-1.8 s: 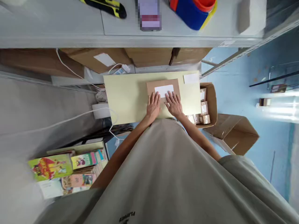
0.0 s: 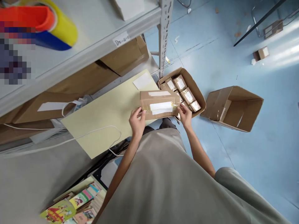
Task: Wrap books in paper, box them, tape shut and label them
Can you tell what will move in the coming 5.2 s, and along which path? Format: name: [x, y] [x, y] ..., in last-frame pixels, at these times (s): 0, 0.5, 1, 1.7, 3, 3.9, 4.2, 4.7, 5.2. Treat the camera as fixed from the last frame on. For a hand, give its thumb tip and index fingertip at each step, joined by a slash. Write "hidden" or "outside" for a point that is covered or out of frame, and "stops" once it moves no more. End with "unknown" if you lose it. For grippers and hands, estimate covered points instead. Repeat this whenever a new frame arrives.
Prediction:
small labelled cardboard box: [159, 105] [188, 104] [174, 88] [170, 124] hidden hidden hidden hidden hidden
small pink book: [83, 217] [83, 217] [83, 217] [83, 217] [83, 217] [89, 215] [89, 212] outside outside
left hand: [144, 110]/[142, 107] [183, 100]/[183, 94] [168, 89]/[168, 84] [131, 129]/[133, 126] outside outside/[88, 221] outside/[89, 219] outside outside
right hand: [177, 107]/[177, 103] [197, 111]/[192, 111] unknown

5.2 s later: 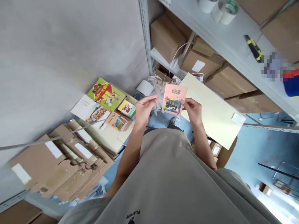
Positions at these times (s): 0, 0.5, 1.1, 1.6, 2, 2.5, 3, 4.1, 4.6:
small pink book: [174, 100] [226, 87] [231, 86] [228, 79] [222, 86] [223, 77] [228, 79] [235, 79] [234, 80]
left hand: [158, 99]/[156, 96] [206, 88]/[199, 83] [216, 89]/[207, 89] [216, 95]/[210, 91] [207, 87]/[201, 91] [212, 88]/[205, 90] [214, 82]/[205, 85] [217, 79]/[210, 81] [216, 86]/[209, 83]
right hand: [181, 101]/[180, 101] [224, 91]/[217, 93] [230, 90]/[221, 92] [213, 92]/[210, 87] [222, 90]/[213, 90] [213, 89]/[208, 85] [229, 85]/[216, 86] [234, 86]/[223, 86] [232, 87]/[224, 87]

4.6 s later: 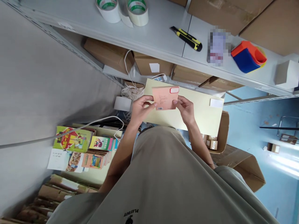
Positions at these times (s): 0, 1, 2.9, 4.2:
small pink book: [165, 98] [163, 105] [158, 92] [150, 89]
left hand: [158, 103]/[154, 100] [153, 106]/[153, 102] [147, 105]/[147, 101] unknown
right hand: [173, 101]/[171, 98] [173, 107]/[170, 105] [159, 99]/[160, 97] [135, 103]/[135, 102]

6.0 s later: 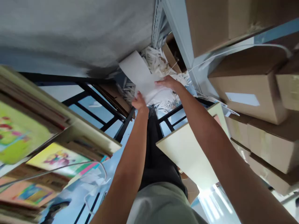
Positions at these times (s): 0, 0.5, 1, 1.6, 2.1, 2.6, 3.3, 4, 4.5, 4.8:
white translucent wrapping paper: [150, 89] [161, 110] [247, 202] [241, 210] [220, 169] [216, 173] [201, 153] [193, 152] [192, 146] [196, 143]
right hand: [152, 83]/[157, 83] [181, 92]/[184, 94] [285, 201]/[284, 155] [266, 223]/[261, 189] [237, 179]/[237, 168] [236, 198]/[233, 193] [223, 169]/[223, 165] [197, 157]/[202, 150] [202, 142]/[197, 140] [214, 143]/[210, 140]

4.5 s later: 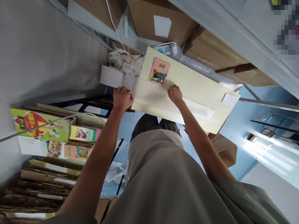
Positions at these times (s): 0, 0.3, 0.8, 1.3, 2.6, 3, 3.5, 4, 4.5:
small pink book: [159, 72] [159, 72] [159, 72] hidden [194, 104] [194, 104] [195, 102] stops
white translucent wrapping paper: [164, 98] [160, 93] [167, 96] [176, 99] [180, 96] [180, 97] [174, 95] stops
left hand: [132, 98]/[134, 96] [128, 104]/[128, 102] [145, 94]/[144, 90] unknown
right hand: [170, 90]/[168, 91] [171, 83]/[170, 83] [181, 96]/[186, 89] [185, 109]/[194, 107] [205, 112]/[204, 113] [200, 110]/[198, 112] [196, 106]/[195, 106] [201, 99]/[200, 99] [200, 102]/[197, 99]

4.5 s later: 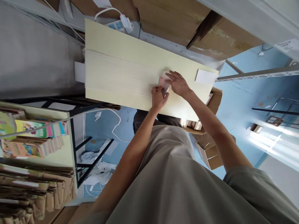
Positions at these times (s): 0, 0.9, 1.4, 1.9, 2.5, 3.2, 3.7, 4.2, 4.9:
small pink book: [164, 85] [161, 88] [154, 87] stops
white translucent wrapping paper: [128, 77] [130, 78] [126, 77] [126, 77] [113, 77] stops
yellow and black utility knife: hidden hidden hidden hidden hidden outside [158, 79] [153, 84] [151, 80]
left hand: [168, 92]/[164, 89] [159, 95]/[160, 98] [147, 96]/[147, 96] unknown
right hand: [167, 85]/[164, 81] [162, 78]/[163, 76] [154, 71]/[154, 72] [155, 83]/[152, 79] [153, 67]/[152, 54] outside [156, 87]/[163, 78] [150, 88]/[157, 82] [149, 83]/[154, 76]

